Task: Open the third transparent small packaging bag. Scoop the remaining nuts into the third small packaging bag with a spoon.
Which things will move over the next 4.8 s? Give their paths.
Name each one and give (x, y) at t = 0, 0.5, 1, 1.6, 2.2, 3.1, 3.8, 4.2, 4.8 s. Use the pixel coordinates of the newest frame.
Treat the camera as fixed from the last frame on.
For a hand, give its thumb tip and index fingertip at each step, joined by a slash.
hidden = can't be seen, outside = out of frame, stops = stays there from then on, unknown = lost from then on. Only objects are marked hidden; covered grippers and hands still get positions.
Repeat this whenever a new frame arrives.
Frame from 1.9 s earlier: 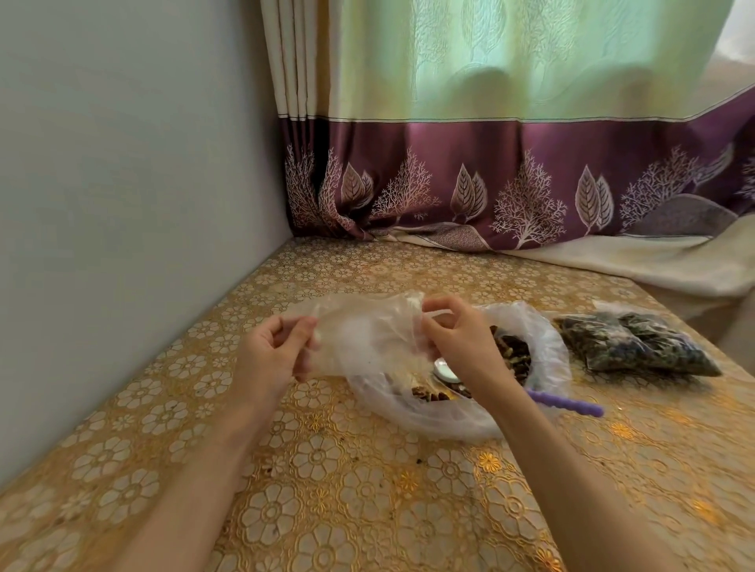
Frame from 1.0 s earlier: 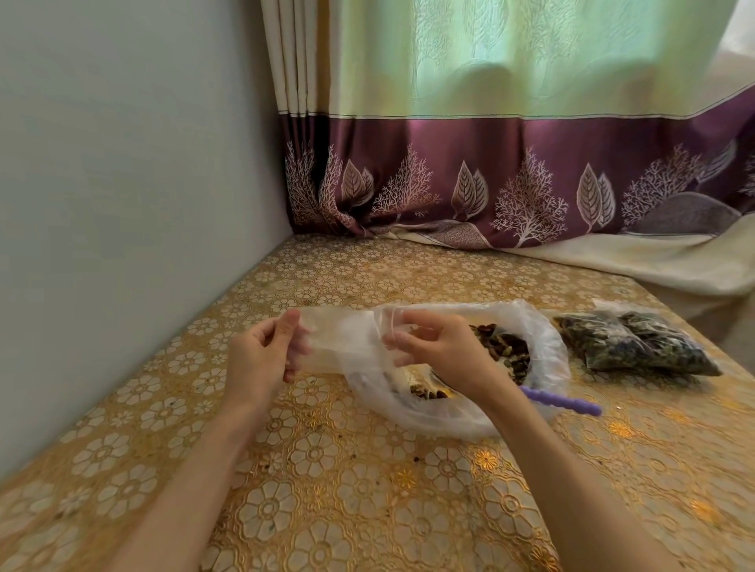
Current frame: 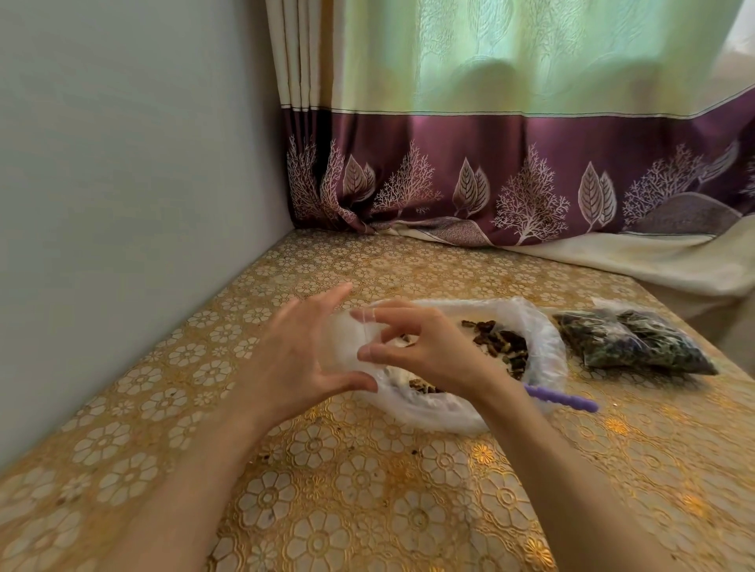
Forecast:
small transparent zip bag: (340, 337) (339, 339) (349, 371) (359, 373) (359, 370) (348, 377) (331, 376) (340, 377) (359, 380)
metal spoon with purple handle: (526, 390) (526, 390) (526, 390) (583, 382) (595, 361) (581, 341) (440, 334) (535, 311) (621, 370)
left hand: (383, 384)/(351, 278) (381, 360)/(354, 320) (407, 393)/(382, 344) (413, 396)/(387, 347) (412, 393)/(386, 345) (401, 374)/(376, 333) (378, 341)/(360, 320) (381, 350)/(367, 325) (400, 372)/(384, 336)
right hand: (354, 352)/(345, 310) (377, 316)/(372, 308) (537, 343)/(542, 343) (582, 357)/(569, 371) (560, 342)/(551, 347) (567, 339)/(559, 332) (463, 328)/(455, 309) (561, 307)/(550, 311) (628, 324)/(605, 349)

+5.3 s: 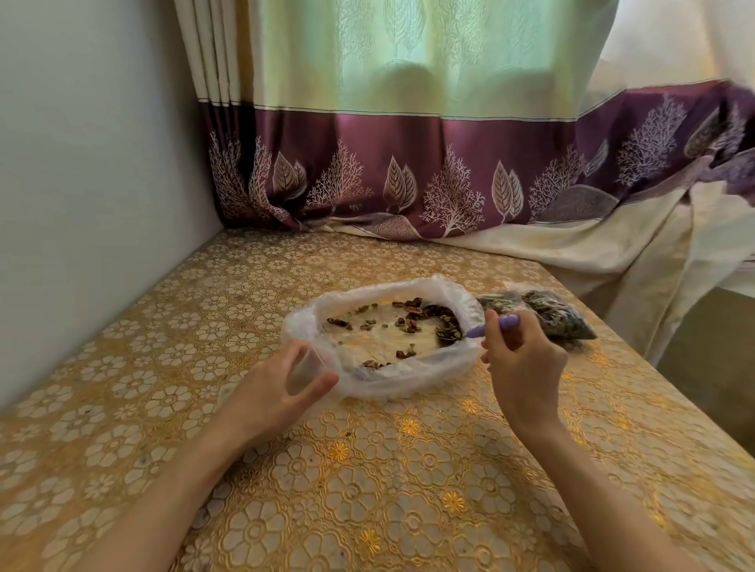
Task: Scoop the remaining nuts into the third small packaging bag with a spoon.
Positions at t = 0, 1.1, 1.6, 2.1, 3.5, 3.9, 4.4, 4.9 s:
small transparent zip bag: (296, 382) (277, 377) (265, 373) (290, 380) (291, 380) (284, 378) (273, 379) (275, 378)
metal spoon with purple handle: (475, 333) (403, 306) (348, 316) (457, 332) (457, 319) (448, 319) (367, 318) (403, 303)
left hand: (333, 381)/(320, 365) (310, 345)/(298, 323) (299, 336)/(292, 314) (341, 368)/(333, 331) (332, 367)/(324, 342) (318, 342)/(312, 325) (303, 330)/(304, 321) (306, 334)/(302, 320)
right hand: (488, 313)/(491, 330) (446, 288)/(428, 302) (387, 303)/(374, 299) (498, 310)/(485, 325) (482, 316)/(473, 317) (479, 313)/(466, 317) (407, 307)/(393, 312) (452, 297)/(437, 294)

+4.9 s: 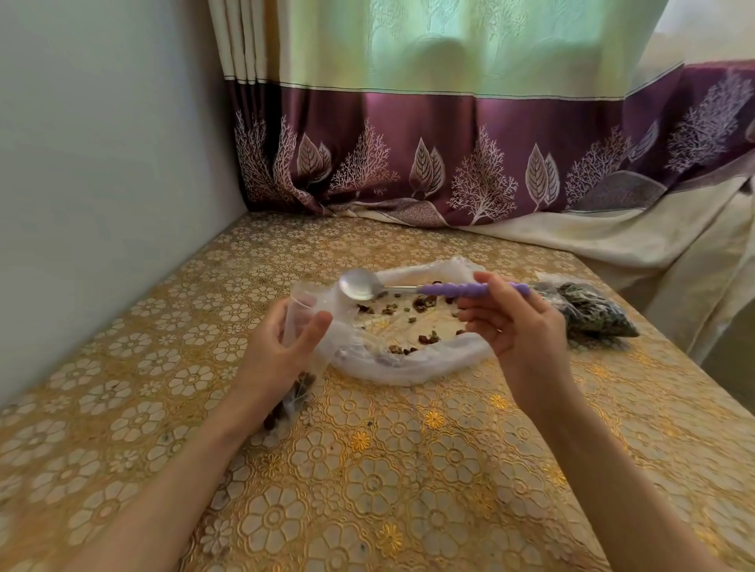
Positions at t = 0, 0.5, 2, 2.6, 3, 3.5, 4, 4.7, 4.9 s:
small transparent zip bag: (297, 362) (320, 369) (306, 365) stops
metal spoon with purple handle: (433, 289) (505, 316) (459, 297) (393, 315) (465, 293) (496, 310) (455, 334) (454, 322) (453, 296)
left hand: (331, 318)/(325, 304) (366, 360)/(360, 335) (342, 329)/(335, 313) (344, 330)/(331, 310) (344, 330)/(335, 319) (348, 332)/(341, 329) stops
right hand: (487, 284)/(470, 281) (538, 287)/(526, 307) (497, 292)/(487, 299) (435, 312)/(424, 301) (507, 291)/(496, 290) (535, 297)/(527, 303) (493, 306)/(483, 322) (498, 305)/(483, 318) (502, 278)/(486, 291)

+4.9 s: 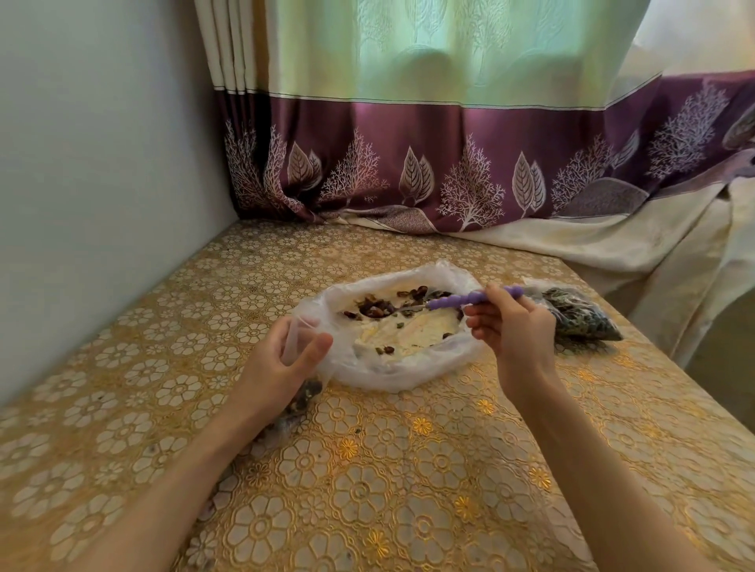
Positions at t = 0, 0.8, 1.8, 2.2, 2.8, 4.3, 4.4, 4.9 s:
small transparent zip bag: (297, 377) (263, 348) (287, 353) (287, 351) (288, 354) (303, 372) stops
metal spoon with purple handle: (439, 303) (376, 252) (455, 303) (443, 299) (431, 276) (471, 301) (466, 299) (470, 306)
left hand: (331, 337)/(327, 335) (277, 301)/(276, 283) (308, 321)/(303, 297) (306, 320)/(303, 297) (316, 333)/(304, 294) (332, 362)/(341, 327) (335, 365)/(341, 329) (335, 361)/(339, 342)
right hand: (486, 285)/(471, 298) (424, 228)/(411, 240) (485, 289)/(468, 299) (461, 296)/(446, 297) (466, 268)/(453, 275) (488, 278)/(481, 294) (480, 277)/(474, 292) (489, 302)/(479, 304)

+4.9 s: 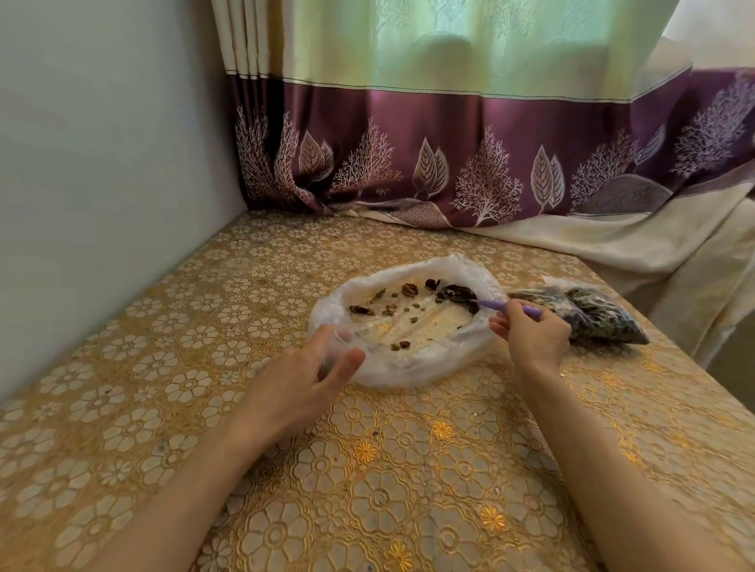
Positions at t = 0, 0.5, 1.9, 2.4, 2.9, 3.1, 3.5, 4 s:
small transparent zip bag: (319, 370) (316, 360) (295, 345) (291, 346) (292, 343) stops
metal spoon with purple handle: (490, 304) (481, 305) (386, 261) (399, 257) (439, 297) (441, 293) (457, 286) (466, 291)
tray lined with white plastic: (407, 322) (407, 322) (407, 322) (407, 322) (407, 322) (407, 322) (407, 322) (422, 312)
left hand: (357, 361)/(356, 339) (348, 329)/(344, 311) (323, 312)/(311, 291) (312, 308)/(296, 275) (317, 312)/(302, 282) stops
right hand: (510, 301)/(500, 302) (503, 303)/(493, 300) (434, 245)/(419, 251) (448, 237)/(432, 248) (471, 286)/(453, 297) (473, 285)/(456, 294) (477, 271)/(467, 281) (477, 294)/(475, 292)

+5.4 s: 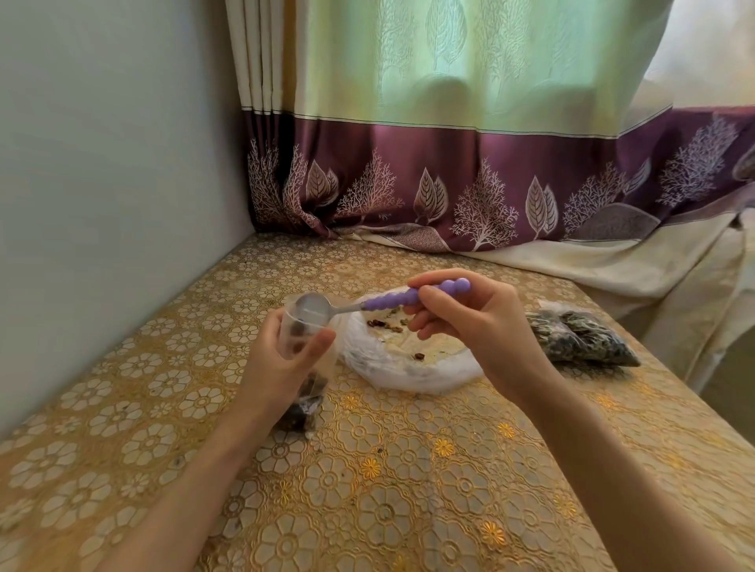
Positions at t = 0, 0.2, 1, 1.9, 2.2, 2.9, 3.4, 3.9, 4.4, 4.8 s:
small transparent zip bag: (306, 364) (305, 365) (301, 359) (281, 346) (290, 358) (283, 369) (286, 370) (287, 371) (283, 366) (279, 365)
metal spoon with purple handle: (380, 302) (403, 284) (454, 370) (473, 325) (443, 347) (370, 355) (397, 355) (380, 282) (393, 273) (401, 346)
tray lined with white plastic: (422, 334) (422, 334) (424, 332) (398, 369) stops
left hand: (336, 340)/(319, 313) (331, 340)/(316, 310) (317, 326)/(302, 293) (288, 307)/(279, 278) (299, 309)/(294, 287) (295, 317)/(293, 305) (303, 320)/(294, 306) (308, 331)/(300, 310) (297, 321)/(289, 299) (291, 318)/(284, 303)
right hand: (422, 292)/(410, 286) (448, 268)/(434, 279) (366, 371)/(404, 363) (494, 250)/(470, 282) (477, 307)/(455, 336) (389, 330)/(373, 360) (431, 330)/(412, 357) (419, 254)/(396, 285) (434, 247)/(410, 276) (423, 304)/(411, 341)

